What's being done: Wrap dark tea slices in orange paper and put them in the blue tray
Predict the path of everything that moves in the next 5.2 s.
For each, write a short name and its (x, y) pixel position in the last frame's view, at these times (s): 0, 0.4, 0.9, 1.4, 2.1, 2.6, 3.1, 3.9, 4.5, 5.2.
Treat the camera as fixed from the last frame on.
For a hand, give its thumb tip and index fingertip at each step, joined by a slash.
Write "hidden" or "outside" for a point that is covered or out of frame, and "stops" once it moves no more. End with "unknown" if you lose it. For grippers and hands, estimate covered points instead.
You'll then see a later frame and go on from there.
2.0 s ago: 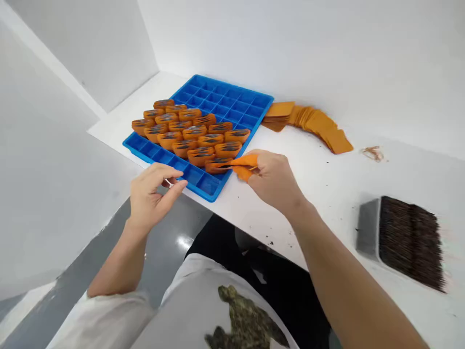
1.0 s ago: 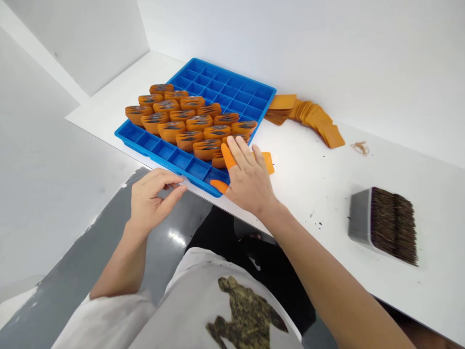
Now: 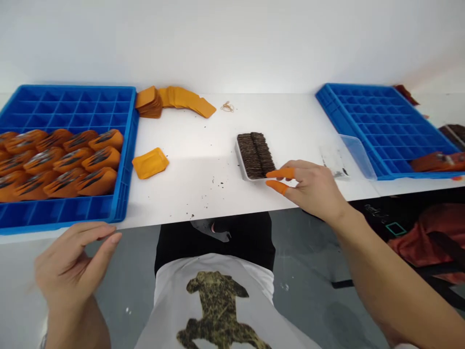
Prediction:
left hand: (117, 234)/(111, 235) (145, 231)/(143, 231) (147, 231)/(145, 231) (147, 234)/(146, 234) (147, 235)/(144, 236) (145, 237)/(144, 239) (133, 246)/(130, 248) (134, 250)/(132, 250) (141, 248)/(139, 248) (135, 254)/(133, 254)
right hand: (270, 179)/(266, 177) (261, 176)/(258, 179) (283, 174)/(277, 174) (259, 167)/(251, 171) (267, 161)/(262, 168) (257, 159)/(257, 164) (261, 165)/(255, 160) (260, 162)/(256, 161) (262, 160)/(261, 162) (264, 164)/(257, 163)

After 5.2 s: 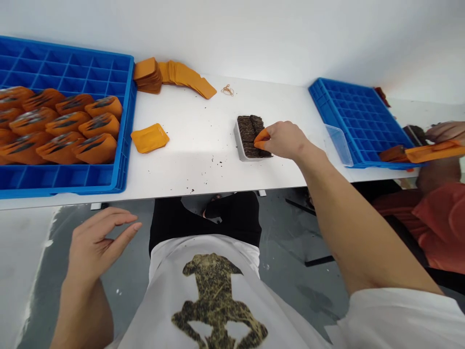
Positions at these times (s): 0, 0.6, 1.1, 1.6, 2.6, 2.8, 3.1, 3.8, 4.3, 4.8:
dark tea slice: (254, 142) (257, 134) (269, 137) (271, 136) (294, 151) (288, 165) (274, 184) (281, 200) (261, 196) (236, 209)
orange paper pouch: hidden hidden (153, 136) (153, 136) (154, 133) (155, 134) (154, 134) (185, 150) (215, 201) (212, 206)
left hand: (137, 222)/(135, 222) (143, 221)/(141, 218) (150, 214)/(150, 213) (162, 154)/(152, 149) (149, 150)/(148, 149) (147, 147)/(145, 147) (149, 143)/(144, 147) (186, 163)/(177, 161) (218, 208)/(202, 212) (218, 215)/(191, 219)
right hand: (260, 146)/(254, 145) (269, 134)/(265, 135) (270, 137)/(277, 139) (273, 138)/(282, 139) (300, 156)/(300, 161) (299, 170)/(293, 176) (287, 189)/(278, 192) (292, 205)/(278, 208) (274, 207)/(267, 210) (258, 213)/(251, 221)

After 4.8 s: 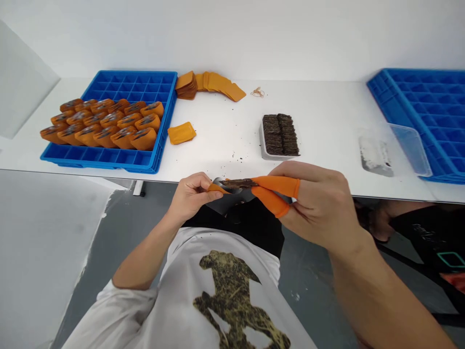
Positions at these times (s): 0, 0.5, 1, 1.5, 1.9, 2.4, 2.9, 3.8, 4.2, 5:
orange paper pouch: (223, 188) (225, 191) (223, 189) (223, 191) (196, 186) (147, 140) stops
left hand: (226, 194)/(204, 198) (225, 196)/(215, 198) (212, 194)/(211, 194) (211, 196)/(212, 196) (187, 186)/(190, 188) (133, 140)/(136, 143) (135, 142)/(138, 143) (118, 153)/(93, 130) (114, 156)/(89, 134) (194, 170)/(197, 164)
right hand: (256, 187)/(252, 197) (254, 186)/(257, 196) (247, 190)/(237, 192) (241, 192)/(237, 198) (216, 186)/(209, 192) (159, 139)/(154, 139) (156, 133)/(152, 136) (134, 157)/(129, 132) (134, 165)/(130, 146) (284, 136)/(280, 137)

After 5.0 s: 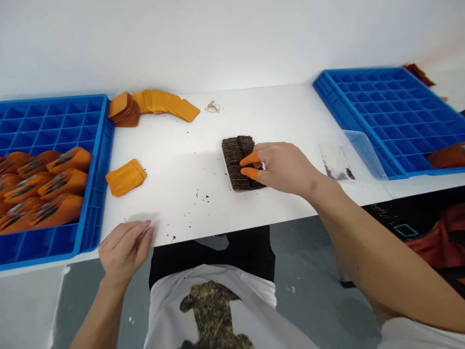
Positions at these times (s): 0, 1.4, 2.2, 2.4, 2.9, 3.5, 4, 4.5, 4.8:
dark tea slice: hidden hidden hidden hidden (244, 183) (262, 173) (265, 172) (291, 192) (292, 221)
left hand: (150, 227)/(150, 224) (151, 226)/(151, 224) (152, 227)/(151, 224) (152, 227)/(151, 224) (154, 226)/(153, 223) (152, 226)/(152, 225) (133, 196)/(127, 185) (125, 183)/(124, 185) (116, 177)/(118, 178)
right hand: (246, 167)/(242, 167) (257, 185)/(262, 196) (249, 185)/(242, 188) (250, 185)/(248, 189) (253, 184)/(245, 188) (266, 169)/(280, 169) (266, 175)/(279, 177) (301, 200)/(306, 192) (303, 226)/(312, 224)

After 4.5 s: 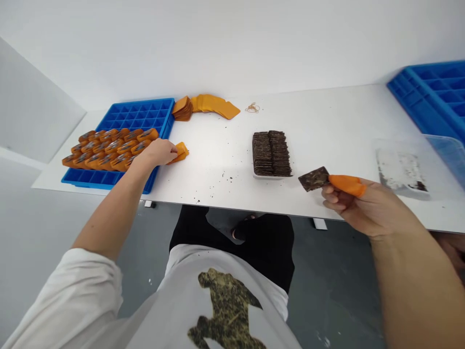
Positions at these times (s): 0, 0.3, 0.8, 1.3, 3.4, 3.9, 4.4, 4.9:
dark tea slice: (314, 179) (306, 200) (234, 205) (183, 200) hidden hidden hidden hidden
orange paper pouch: (179, 151) (178, 153) (184, 194) (186, 199) (76, 173) (68, 174) hidden hidden
left hand: (175, 157)/(174, 159) (171, 149)/(172, 151) (187, 200)/(178, 206) (189, 208)/(173, 211) (63, 177)/(69, 175) (70, 171)/(66, 167) (180, 197)/(181, 196) (172, 205)/(173, 205)
right hand: (321, 185)/(334, 184) (313, 202)/(330, 209) (237, 213)/(251, 203) (198, 200)/(188, 208) (191, 198)/(196, 206) (230, 194)/(232, 192) (271, 168)/(267, 172) (271, 162)/(267, 165)

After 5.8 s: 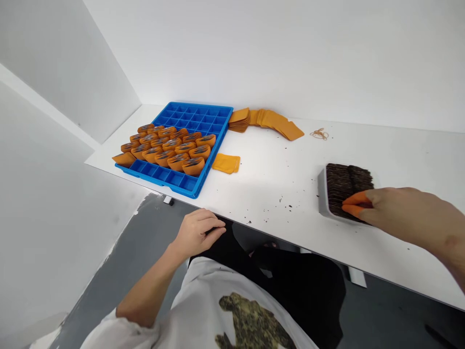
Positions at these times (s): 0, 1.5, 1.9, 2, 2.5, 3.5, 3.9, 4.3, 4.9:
dark tea slice: hidden hidden (401, 207) (410, 209) (436, 227) (369, 247) (314, 230) (304, 232) (276, 234)
orange paper pouch: (226, 164) (232, 162) (234, 160) (234, 160) (236, 165) (254, 194) (270, 231) (264, 230) (264, 231)
left hand: (225, 227)/(226, 228) (222, 166)/(222, 165) (227, 163)/(223, 165) (228, 163)/(223, 164) (224, 173)/(229, 170) (261, 199)/(238, 197) (279, 241)/(266, 238) (263, 236)/(247, 237) (259, 232)/(257, 232)

